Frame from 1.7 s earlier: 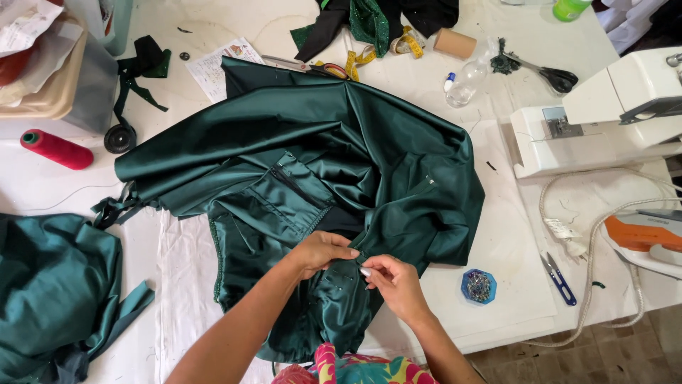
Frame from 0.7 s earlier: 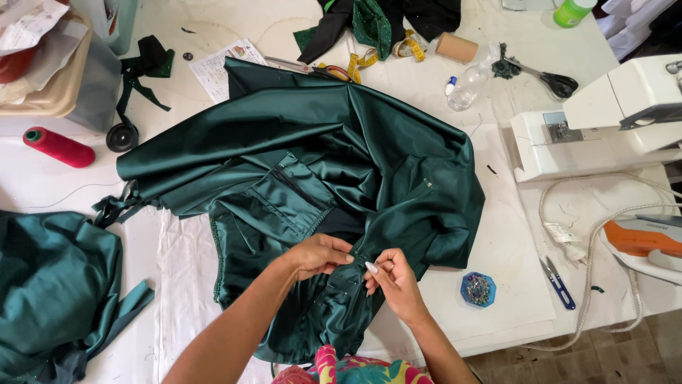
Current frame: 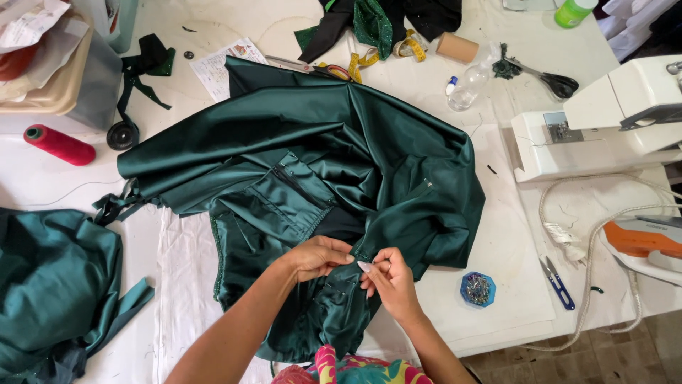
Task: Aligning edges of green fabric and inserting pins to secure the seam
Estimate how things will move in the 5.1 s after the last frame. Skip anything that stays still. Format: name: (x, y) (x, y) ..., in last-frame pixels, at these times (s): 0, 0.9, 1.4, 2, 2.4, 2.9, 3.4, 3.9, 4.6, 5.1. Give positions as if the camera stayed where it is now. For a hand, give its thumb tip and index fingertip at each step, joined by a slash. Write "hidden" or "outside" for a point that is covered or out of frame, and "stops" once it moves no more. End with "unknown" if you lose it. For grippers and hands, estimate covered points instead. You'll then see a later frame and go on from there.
left hand: (353, 261)/(358, 256) (325, 291)/(328, 273) (307, 291)/(311, 277) (357, 264)/(355, 260) (361, 262)/(361, 256) (364, 258)/(363, 256) (364, 249)/(363, 250) (375, 249)/(372, 240) (373, 251)/(372, 244) (368, 252)/(370, 247)
right hand: (363, 266)/(374, 265) (375, 252)/(362, 237) (370, 250)/(357, 241) (376, 252)/(370, 242) (374, 249)/(383, 249) (376, 244)/(388, 246) (381, 238)/(383, 233) (380, 238)/(374, 232) (383, 240)/(376, 235) (389, 241)/(402, 236)

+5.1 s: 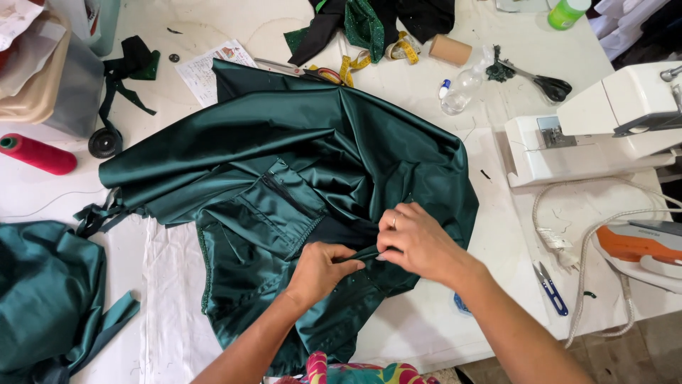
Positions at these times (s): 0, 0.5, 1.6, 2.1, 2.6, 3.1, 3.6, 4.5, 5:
sewing pin: hidden hidden hidden hidden hidden (396, 267) (391, 274) (365, 267) (359, 273)
left hand: (357, 266)/(359, 259) (362, 268)/(359, 255) (367, 274)/(364, 267) (369, 277)/(365, 271) (357, 272)/(357, 266) (346, 268)/(350, 264) (343, 273)/(348, 268) (350, 268)/(349, 269) (352, 266)/(349, 271)
right hand: (377, 255)/(390, 251) (375, 250)/(374, 265) (373, 270)/(359, 274) (379, 274)/(367, 271) (420, 241)/(415, 238) (402, 261)/(403, 262) (400, 265)/(402, 263) (380, 270)/(378, 267) (370, 280)/(371, 277)

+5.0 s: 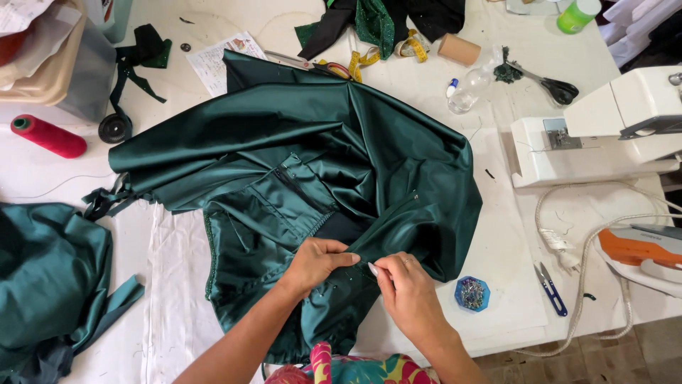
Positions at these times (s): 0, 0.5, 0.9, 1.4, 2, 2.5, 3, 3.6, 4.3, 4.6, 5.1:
sewing pin: (367, 263) (362, 266) (357, 269) (354, 271) (353, 267) (354, 265) (358, 262) (358, 273) stops
right hand: (377, 270)/(379, 267) (371, 274)/(377, 277) (366, 277)/(372, 284) (362, 279)/(370, 290) (365, 277)/(369, 283) (363, 272)/(372, 291) (364, 269)/(372, 289) (365, 282)/(361, 276) (370, 282)/(364, 275) (365, 285)/(363, 278) (364, 282)/(367, 282)

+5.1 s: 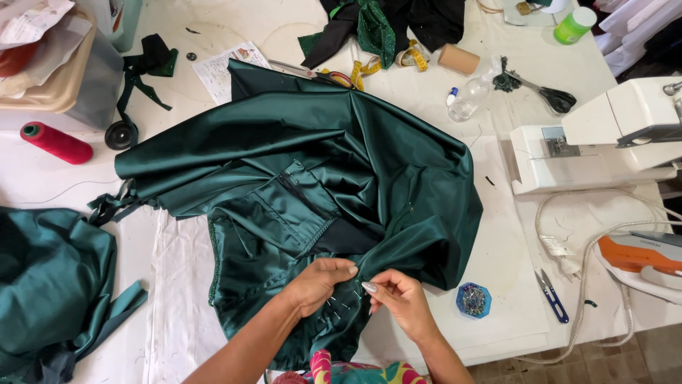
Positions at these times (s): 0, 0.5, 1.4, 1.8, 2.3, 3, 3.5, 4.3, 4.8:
left hand: (358, 268)/(358, 276) (359, 270)/(357, 270) (359, 272)/(360, 270) (362, 273)/(365, 273) (350, 272)/(353, 267) (363, 291)/(356, 290) (292, 324)/(293, 309) (295, 296)/(296, 293) (299, 294)/(298, 291)
right hand: (367, 287)/(370, 287) (376, 282)/(379, 278) (368, 284)/(383, 277) (370, 279)/(383, 279) (390, 273)/(402, 270) (420, 272)/(417, 228) (455, 278)/(457, 277) (396, 288)/(379, 266) (397, 292)/(388, 264)

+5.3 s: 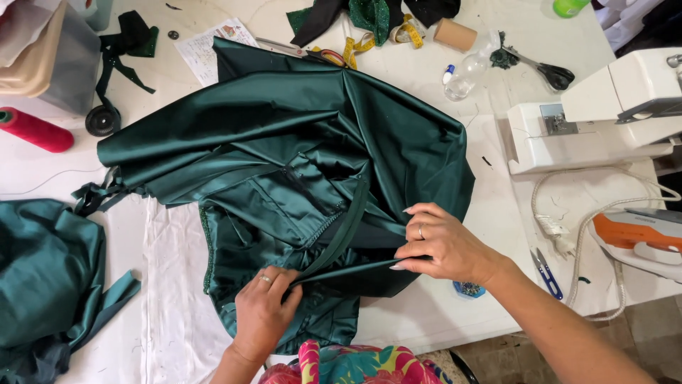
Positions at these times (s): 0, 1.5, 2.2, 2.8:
dark green satin garment: (309, 185) (332, 180) (336, 181) (321, 185)
sewing pin: hidden hidden (482, 280) (412, 262)
left hand: (298, 278)/(297, 275) (381, 251)/(383, 245) stops
right hand: (395, 265)/(397, 257) (484, 284)/(482, 274) (486, 285)/(480, 275) (418, 266)/(446, 271)

